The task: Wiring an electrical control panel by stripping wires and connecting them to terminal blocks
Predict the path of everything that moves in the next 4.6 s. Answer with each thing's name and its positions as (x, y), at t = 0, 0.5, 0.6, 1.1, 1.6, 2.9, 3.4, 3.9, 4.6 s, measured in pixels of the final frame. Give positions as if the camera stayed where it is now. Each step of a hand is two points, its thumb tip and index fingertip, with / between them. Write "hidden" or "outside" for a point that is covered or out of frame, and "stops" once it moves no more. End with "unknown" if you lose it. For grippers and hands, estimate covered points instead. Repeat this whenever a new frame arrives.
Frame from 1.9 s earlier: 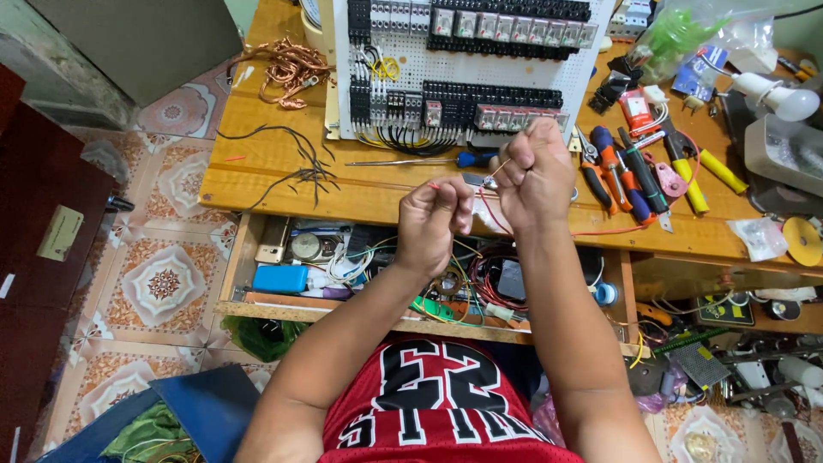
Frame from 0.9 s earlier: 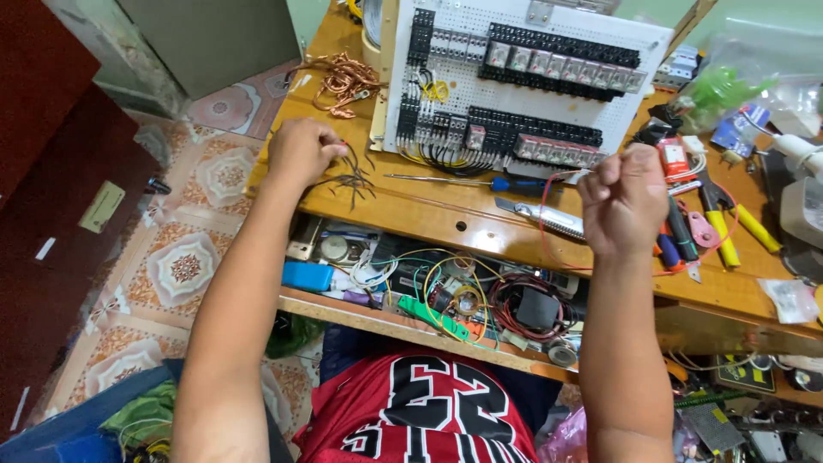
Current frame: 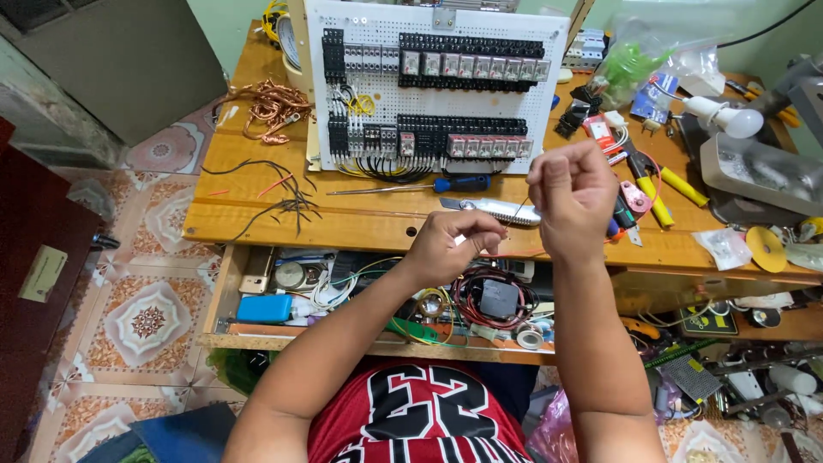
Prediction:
long red wire: (527, 255) (550, 243) (565, 240) (531, 224) (558, 231) (494, 180) (510, 207) (526, 214) (461, 217)
left hand: (502, 238)/(506, 235) (407, 185)/(413, 191) (400, 181)/(405, 184) (421, 216)/(424, 219) (431, 215)/(434, 223) (257, 171)/(252, 169) (314, 169)/(317, 175) (347, 185)/(350, 185) (360, 194)/(362, 190)
right hand: (555, 151)/(548, 161) (464, 234)/(458, 232) (490, 225)/(488, 225) (581, 222)/(584, 221) (645, 228)/(645, 226) (716, 173)/(717, 175) (676, 232)/(686, 231) (655, 247)/(653, 197) (489, 228)/(498, 207)

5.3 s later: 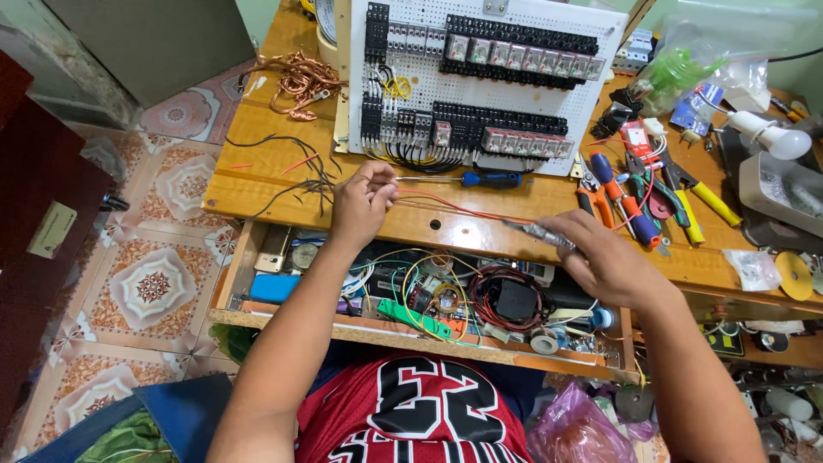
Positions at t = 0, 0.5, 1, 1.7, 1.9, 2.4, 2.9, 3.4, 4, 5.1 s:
long red wire: (495, 217) (562, 232) (558, 230) (563, 231) (561, 230) (564, 230) (562, 229) (565, 234) (577, 234) (568, 232)
silver utility knife: (548, 235) (472, 219) (443, 223) (445, 226) (446, 225) (446, 225) (443, 225) (443, 222) (441, 217) (437, 211)
left hand: (389, 186)/(392, 175) (406, 203)/(410, 190) (403, 202)/(407, 190) (395, 201)/(404, 198) (399, 215)/(406, 205) (411, 208)/(413, 205) (404, 210)/(400, 213) (406, 200)/(406, 200) (410, 205)/(406, 211) (402, 203)/(406, 209)
right hand: (563, 249)/(541, 226) (473, 224)/(464, 210) (448, 229)/(438, 218) (453, 234)/(438, 220) (454, 235)/(437, 219) (454, 234)/(438, 219) (453, 234)/(436, 220) (452, 231)/(436, 221) (450, 223)/(433, 215) (429, 221)/(419, 208)

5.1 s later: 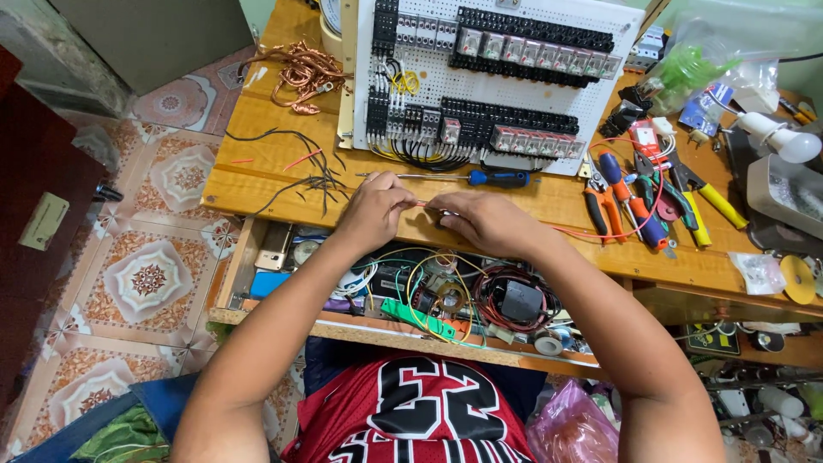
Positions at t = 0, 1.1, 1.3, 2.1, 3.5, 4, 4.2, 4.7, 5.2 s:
long red wire: (579, 234) (606, 232) (603, 233) (618, 232) (607, 234) stops
silver utility knife: (447, 212) (434, 199) hidden hidden hidden hidden hidden hidden hidden
right hand: (438, 221)/(428, 208) (434, 203)/(419, 196) (429, 205)/(417, 201) (432, 202)/(417, 199) (433, 207)/(418, 201) (436, 207)/(424, 203) (435, 207)/(423, 203) (440, 204)/(428, 200) (446, 210)/(432, 204)

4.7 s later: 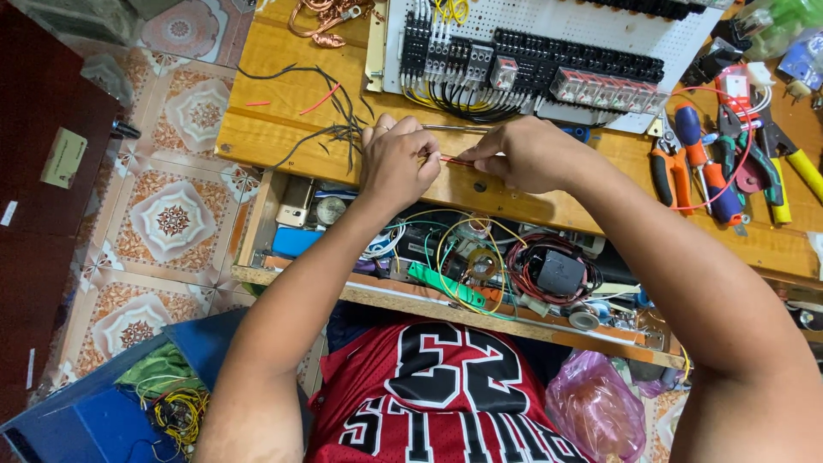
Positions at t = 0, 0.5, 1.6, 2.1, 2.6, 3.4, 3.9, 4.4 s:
long red wire: (682, 208) (680, 208) (661, 204) (654, 204) (642, 201) (659, 205) stops
left hand: (437, 158)/(431, 160) (437, 157)/(431, 160) (442, 158)/(446, 159) (440, 160)/(445, 162) (437, 156)/(444, 161) (448, 158)/(447, 157) (453, 152)/(443, 151) (449, 159)/(440, 158)
right hand: (478, 161)/(464, 155) (485, 169)/(469, 161) (479, 170)/(466, 166) (481, 173)/(470, 172) (478, 174)/(466, 170) (486, 170)/(477, 169) (491, 168)/(480, 170) (480, 169)/(467, 163)

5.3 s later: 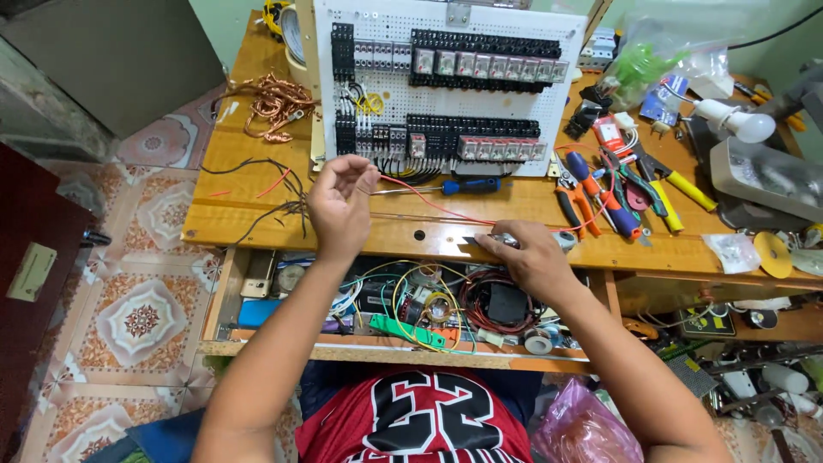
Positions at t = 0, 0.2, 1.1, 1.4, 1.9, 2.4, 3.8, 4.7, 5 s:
long red wire: (476, 220) (472, 220) (566, 231) (567, 233) (566, 228) (565, 228) (569, 225) (547, 228) (466, 215)
silver utility knife: (525, 240) (528, 240) (542, 243) stops
left hand: (374, 169)/(366, 163) (411, 180)/(410, 176) (440, 214)/(453, 214) (442, 214)/(453, 220) (446, 219)/(448, 223) (449, 217)/(450, 232) (449, 215)/(451, 225) (472, 234)/(472, 246) (475, 241)/(475, 253)
right hand: (495, 247)/(479, 241) (485, 242)/(479, 237) (455, 193)/(454, 202) (461, 185)/(458, 193) (457, 197)/(462, 203) (454, 201)/(458, 202) (469, 202)/(466, 196) (496, 176)/(492, 186) (512, 166)/(504, 179)

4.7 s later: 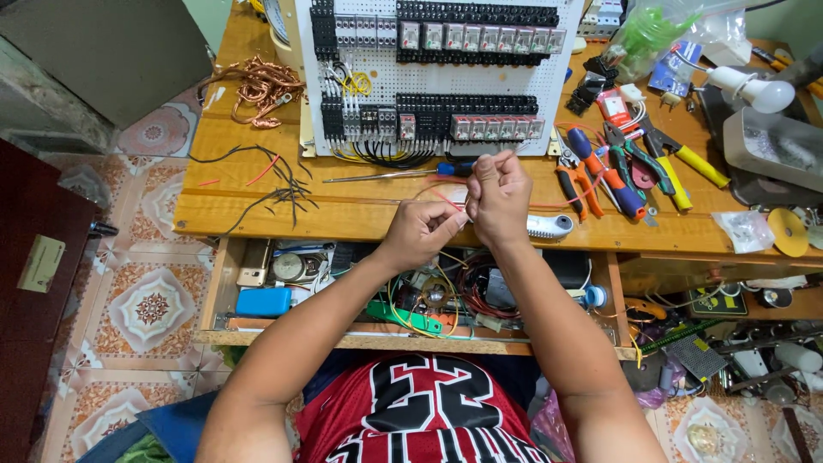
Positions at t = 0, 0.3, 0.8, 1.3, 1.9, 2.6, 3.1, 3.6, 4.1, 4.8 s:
long red wire: (540, 207) (456, 196) (455, 186) (423, 144) (424, 166) (296, 282) (514, 232) (555, 250) (589, 247) (601, 262)
left hand: (462, 215)/(463, 228) (465, 223)/(466, 235) (458, 231)/(456, 238) (429, 201)/(434, 195) (303, 215)/(328, 230) (140, 210)/(144, 219) (439, 208)/(433, 217) (496, 219)/(495, 216) (537, 226)/(536, 224) (536, 245)/(531, 249)
right hand: (486, 153)/(483, 164) (503, 142)/(496, 156) (517, 143)/(507, 155) (446, 199)/(461, 153) (518, 132)/(510, 127) (423, 309)/(411, 264) (542, 200)/(512, 190) (532, 169)/(515, 182) (577, 156)/(560, 168) (586, 154)/(566, 168)

